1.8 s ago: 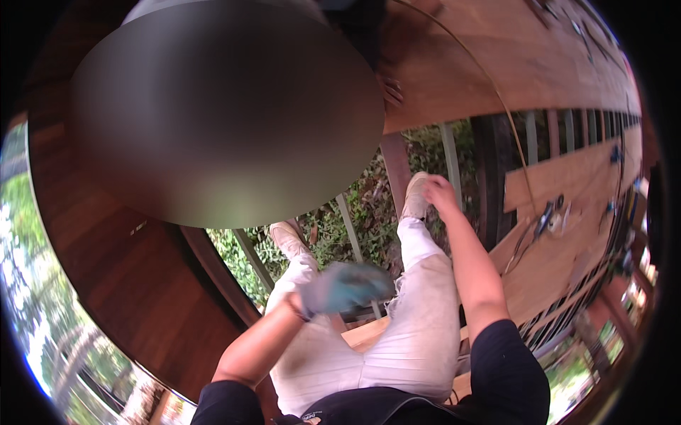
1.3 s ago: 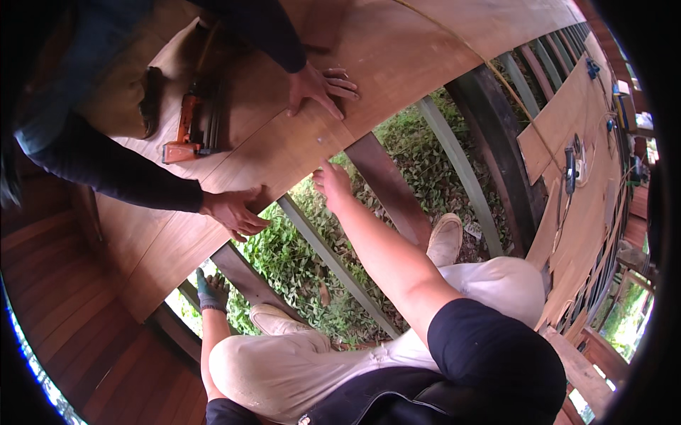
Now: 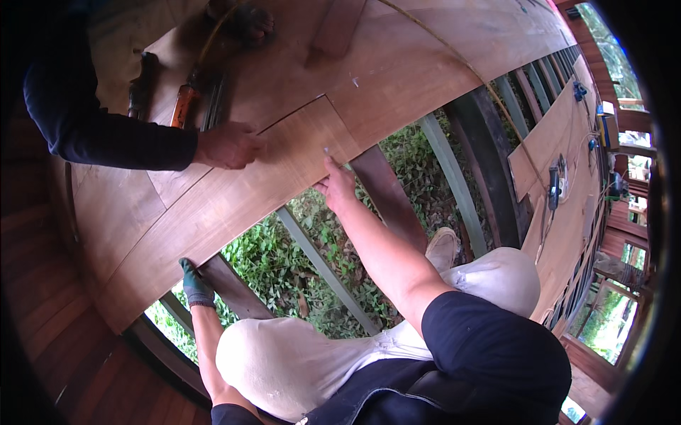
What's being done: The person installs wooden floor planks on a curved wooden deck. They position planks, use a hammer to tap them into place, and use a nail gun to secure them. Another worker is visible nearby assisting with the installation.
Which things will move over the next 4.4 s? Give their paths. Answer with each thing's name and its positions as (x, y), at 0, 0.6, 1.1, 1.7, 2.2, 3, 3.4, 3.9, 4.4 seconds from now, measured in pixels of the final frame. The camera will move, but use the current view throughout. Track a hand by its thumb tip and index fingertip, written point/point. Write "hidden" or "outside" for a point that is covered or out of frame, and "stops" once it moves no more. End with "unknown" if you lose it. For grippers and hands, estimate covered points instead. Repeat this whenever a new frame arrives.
hatchet with wooden handle: (70, 200) (70, 200) (70, 200) (70, 200) (70, 200) (70, 200) (70, 200) (70, 200) (84, 194)
left hand: (184, 258)/(195, 252) (184, 256)/(195, 249) (192, 245)/(198, 253) (195, 240)/(203, 251) (177, 303)/(187, 299) (157, 339)/(161, 342) stops
right hand: (330, 158)/(325, 156) (332, 156)/(328, 156) (344, 149)/(338, 147) (345, 142)/(340, 144) (284, 226)/(295, 226) (186, 215)/(163, 188) (190, 214)/(167, 184) (104, 196)/(93, 192) (90, 184)/(86, 185)

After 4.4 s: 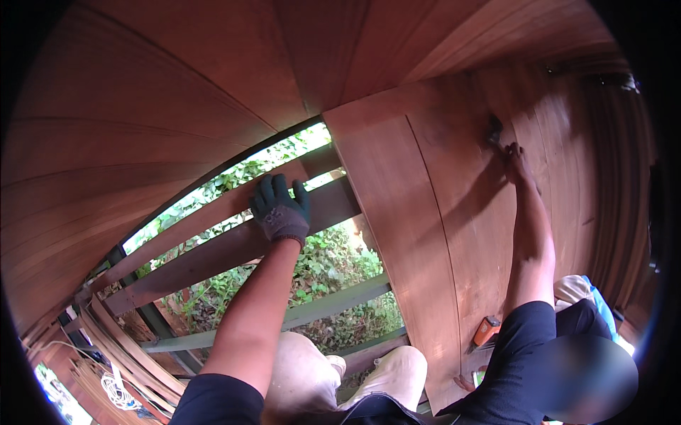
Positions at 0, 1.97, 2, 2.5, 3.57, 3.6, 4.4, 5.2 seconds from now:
hatchet with wooden handle: (511, 156) (493, 247) (493, 244) (489, 238) (395, 366) (391, 369) (412, 375) (417, 368)
left hand: (295, 182)/(282, 179) (302, 182)/(289, 170) (304, 182)/(291, 169) (346, 164)/(322, 162) (322, 136)/(313, 118) (323, 137)/(313, 120) (361, 144)/(337, 135) (417, 289)/(427, 261)
right hand: (507, 156)/(508, 144) (479, 252)/(489, 245) (483, 249)/(494, 241) (480, 242)/(496, 233) (394, 359)/(392, 359) (393, 363)/(389, 364) (409, 376)/(409, 372) (416, 367)/(415, 361)

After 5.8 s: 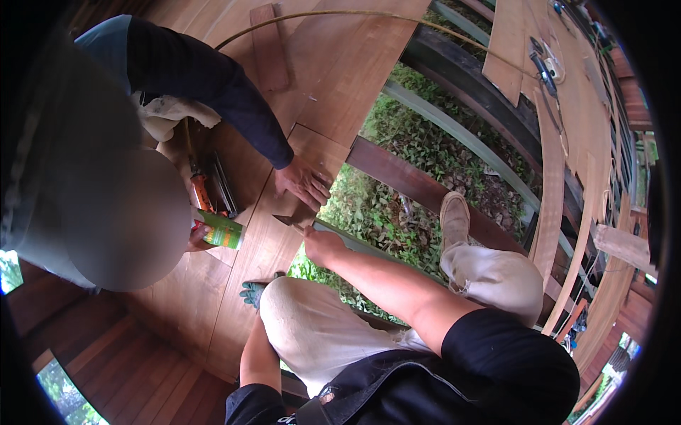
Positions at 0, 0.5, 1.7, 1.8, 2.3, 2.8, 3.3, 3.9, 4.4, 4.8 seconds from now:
hatchet with wooden handle: (312, 234) (312, 234) (311, 233) (316, 230) (430, 155) (471, 186) (368, 113) (346, 53) stops
right hand: (313, 242)/(314, 236) (313, 240)/(314, 235) (315, 237)/(314, 230) (314, 235)/(311, 224) (412, 164)/(405, 160) (461, 188)/(466, 181) (374, 111)/(378, 101) (346, 61)/(339, 48) stops

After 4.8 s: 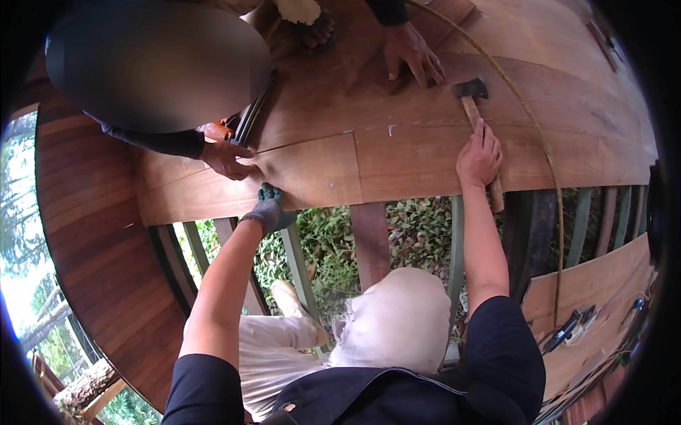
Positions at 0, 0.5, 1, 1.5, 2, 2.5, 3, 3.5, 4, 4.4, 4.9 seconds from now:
left hand: (294, 220)/(274, 188) (298, 222)/(279, 183) (291, 218)/(281, 178) (287, 208)/(284, 185) (290, 214)/(286, 190) (288, 214)/(287, 193) (295, 211)/(291, 176) (328, 202)/(332, 163) (324, 187)/(331, 156) stops
right hand: (474, 138)/(483, 120) (481, 135)/(489, 115) (453, 185)/(450, 158) (446, 194)/(444, 161) (444, 195)/(444, 160) unknown

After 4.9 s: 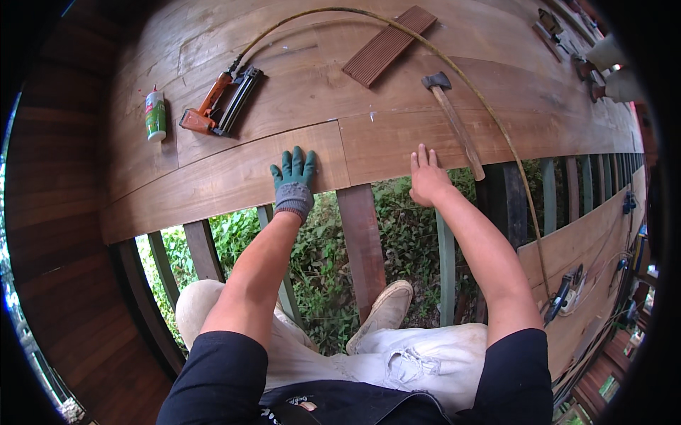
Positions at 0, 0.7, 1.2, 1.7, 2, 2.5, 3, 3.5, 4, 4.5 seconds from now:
long light-brown floor plank: (218, 183) (218, 183) (216, 184) (221, 183) (223, 185) (225, 183) (227, 187) (224, 186) (215, 183) (204, 192)
left hand: (302, 184)/(310, 152) (313, 187)/(314, 153) (306, 176)/(317, 179) (305, 178)/(313, 179) (303, 184)/(311, 184) (311, 183)/(317, 184) (319, 183)/(325, 187) (307, 182)/(312, 184) (288, 186)/(293, 186) (301, 188)/(308, 192)

